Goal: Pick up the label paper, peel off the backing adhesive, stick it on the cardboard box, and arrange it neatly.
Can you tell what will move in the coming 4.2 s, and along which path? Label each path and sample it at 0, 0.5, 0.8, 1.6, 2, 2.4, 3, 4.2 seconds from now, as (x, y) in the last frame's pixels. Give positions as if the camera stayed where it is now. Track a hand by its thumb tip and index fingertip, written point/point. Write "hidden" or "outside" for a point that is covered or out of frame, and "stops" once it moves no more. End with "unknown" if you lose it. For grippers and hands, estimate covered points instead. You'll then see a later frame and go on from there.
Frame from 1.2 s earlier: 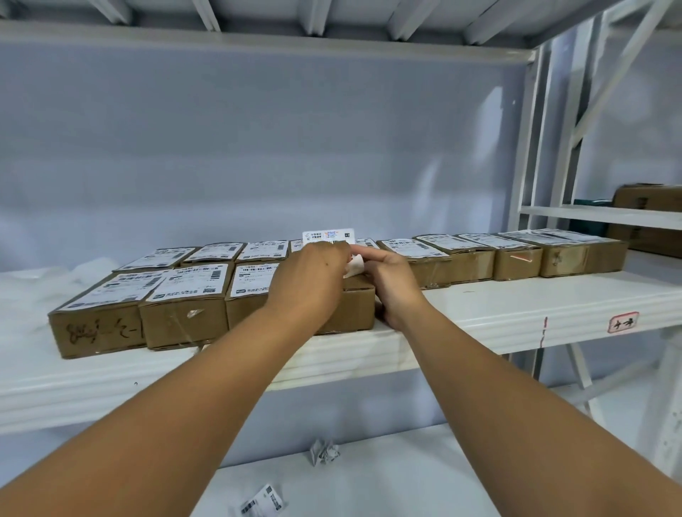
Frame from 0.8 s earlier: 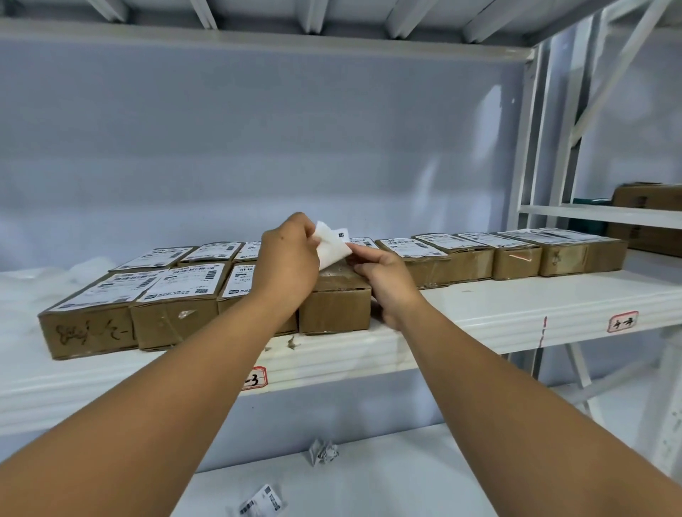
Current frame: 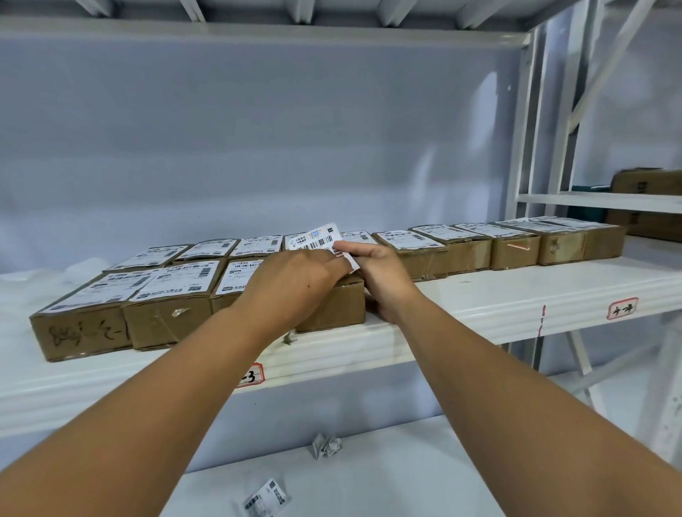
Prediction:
white printed shipping label: (322, 244) (322, 245) (321, 246) (318, 259) (318, 261) (319, 263) (337, 267) (331, 270)
left hand: (319, 274)/(337, 271) (300, 298)/(329, 283) (312, 292)/(336, 285) (327, 308)/(341, 290) (323, 313)/(344, 288) (336, 288)/(357, 260) (348, 273)/(325, 268) (353, 288)/(339, 263)
right hand: (343, 262)/(329, 244) (343, 265)/(329, 245) (347, 265)/(329, 246) (343, 266)/(330, 251) (342, 267)/(329, 253) (340, 269)/(327, 256) (336, 260)/(333, 265) (333, 270)/(322, 259)

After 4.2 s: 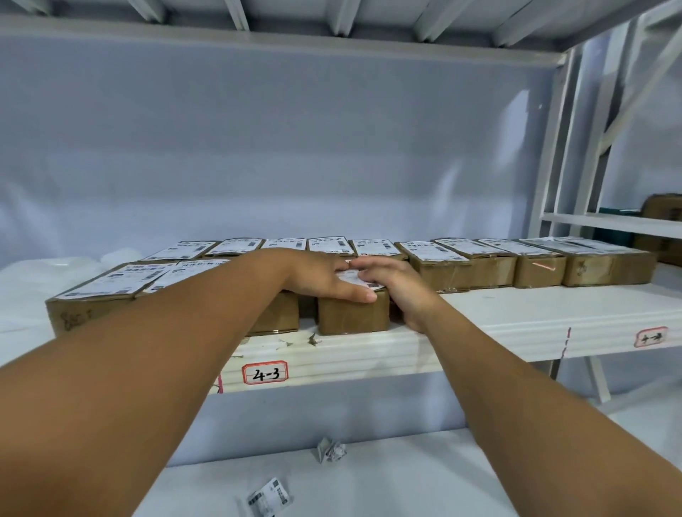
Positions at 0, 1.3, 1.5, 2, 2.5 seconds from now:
small plain cardboard box: (354, 302) (351, 295) (349, 295) (342, 293) (342, 292)
cardboard box with black handwriting: (94, 297) (114, 302) (113, 298) (121, 298) (125, 297)
labeled cardboard box with tape scuff: (176, 279) (176, 279) (182, 301) (179, 300) (176, 300)
small labeled cardboard box: (275, 309) (275, 309) (255, 299) (249, 299) (247, 299)
left hand: (378, 296)/(363, 271) (120, 276)/(83, 264) (144, 305)/(106, 265) (155, 326)/(108, 268) (166, 325)/(109, 252)
right hand: (358, 277)/(348, 266) (362, 255)/(357, 258) (356, 252)/(351, 258) (349, 258)/(345, 256) (356, 245)/(356, 262)

